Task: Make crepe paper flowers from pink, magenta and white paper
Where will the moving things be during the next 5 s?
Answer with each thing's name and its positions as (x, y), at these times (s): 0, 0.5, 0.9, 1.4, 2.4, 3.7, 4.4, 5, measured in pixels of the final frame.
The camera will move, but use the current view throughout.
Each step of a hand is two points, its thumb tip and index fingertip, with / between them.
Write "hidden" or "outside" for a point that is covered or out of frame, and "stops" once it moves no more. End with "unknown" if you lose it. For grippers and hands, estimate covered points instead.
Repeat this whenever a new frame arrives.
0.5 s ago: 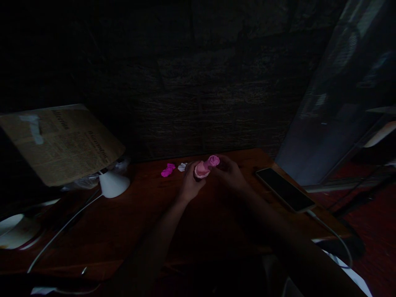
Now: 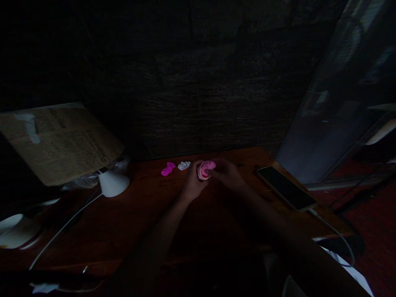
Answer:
rolled pink crepe paper rose bud: (209, 167) (206, 170) (196, 164) (204, 169) stops
left hand: (207, 179)/(204, 163) (212, 182)/(204, 162) (210, 173)/(201, 160) (215, 181)/(205, 163) (215, 181)/(203, 164) (211, 176)/(204, 166) (212, 177)/(208, 170) (212, 176)/(207, 169)
right hand: (205, 173)/(208, 164) (205, 180)/(202, 166) (210, 167)/(211, 156) (206, 176)/(205, 160) (206, 176)/(203, 166) (281, 201)/(286, 178) (286, 202)/(289, 183) (211, 162)/(210, 160)

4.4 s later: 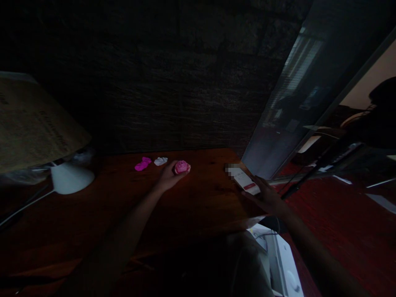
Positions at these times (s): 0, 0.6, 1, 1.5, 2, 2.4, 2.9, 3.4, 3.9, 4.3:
rolled pink crepe paper rose bud: (181, 167) (181, 166) (181, 167) (178, 162) (176, 162) (170, 158) (171, 159) (176, 160) (180, 161) (181, 161)
light pink crepe paper petal cup: (184, 171) (183, 170) (183, 171) (182, 168) (182, 167) (183, 166) (190, 162) (187, 164) (186, 162) (188, 161)
left hand: (188, 172)/(184, 166) (188, 171)/(184, 165) (188, 172)/(185, 166) (185, 166)/(181, 160) (182, 164)/(178, 158) (175, 157)/(172, 156) (179, 161)/(173, 156) (182, 164)/(176, 156) (181, 162)/(180, 156) (181, 161)/(180, 157)
right hand: (244, 191)/(247, 177) (187, 158)/(187, 156) (187, 157)/(186, 162) (183, 161)/(181, 164) (183, 164)/(181, 162) (185, 163)/(184, 163) (192, 155)/(190, 156) (185, 156)/(183, 158) (187, 152)/(182, 158) (191, 150)/(185, 156)

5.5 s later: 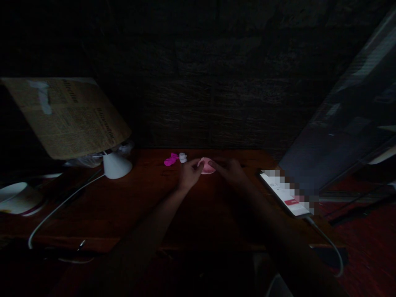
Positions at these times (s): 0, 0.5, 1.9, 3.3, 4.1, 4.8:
left hand: (203, 163)/(205, 162) (205, 162)/(206, 163) (205, 163)/(207, 162) (210, 163)/(208, 181) (207, 163)/(205, 176) (207, 163)/(207, 169)
right hand: (210, 162)/(208, 164) (211, 163)/(208, 163) (209, 166)/(209, 169) (210, 163)/(210, 172) (211, 163)/(211, 165) (212, 162)/(212, 163)

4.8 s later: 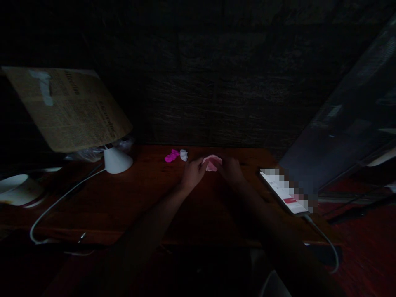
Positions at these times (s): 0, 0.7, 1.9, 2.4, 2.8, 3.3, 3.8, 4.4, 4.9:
left hand: (208, 160)/(207, 166) (208, 162)/(211, 159) (207, 160)/(208, 154) (209, 161)/(209, 158) (208, 161)/(209, 162) (209, 160)/(210, 156) (205, 158)/(207, 157) (208, 163)/(208, 166) (208, 159)/(210, 157)
right hand: (213, 159)/(213, 160) (213, 161)/(210, 160) (214, 160)/(210, 157) (216, 159)/(211, 155) (217, 159)/(211, 155) (212, 162)/(211, 160) (211, 162)/(209, 162) (216, 159)/(212, 157) (212, 161)/(212, 168)

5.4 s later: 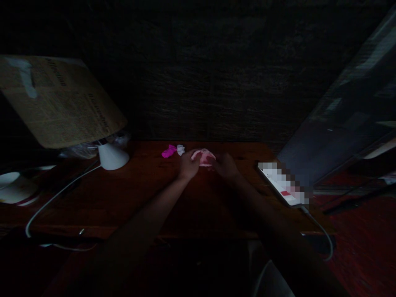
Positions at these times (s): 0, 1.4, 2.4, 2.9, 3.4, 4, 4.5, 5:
light pink crepe paper petal cup: (205, 158) (207, 160) (206, 161) (207, 165) (207, 165) (207, 165) (207, 166) (206, 160)
right hand: (207, 157)/(207, 166) (212, 153)/(211, 157) (208, 154)/(207, 157) (208, 154)/(203, 152) (208, 155)/(204, 153) (209, 158)/(204, 155) (209, 155)/(206, 155) (208, 159)/(212, 166)

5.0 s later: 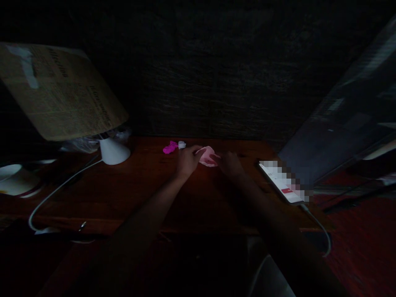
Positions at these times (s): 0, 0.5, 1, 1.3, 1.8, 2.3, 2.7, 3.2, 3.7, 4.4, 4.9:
right hand: (210, 155)/(213, 162) (212, 150)/(215, 155) (214, 149)/(213, 151) (212, 150)/(212, 154) (215, 150)/(210, 150) (207, 157)/(208, 155) (213, 153)/(212, 155) (213, 150)/(210, 150) (210, 151)/(208, 147) (213, 150)/(212, 142) (214, 147)/(212, 148)

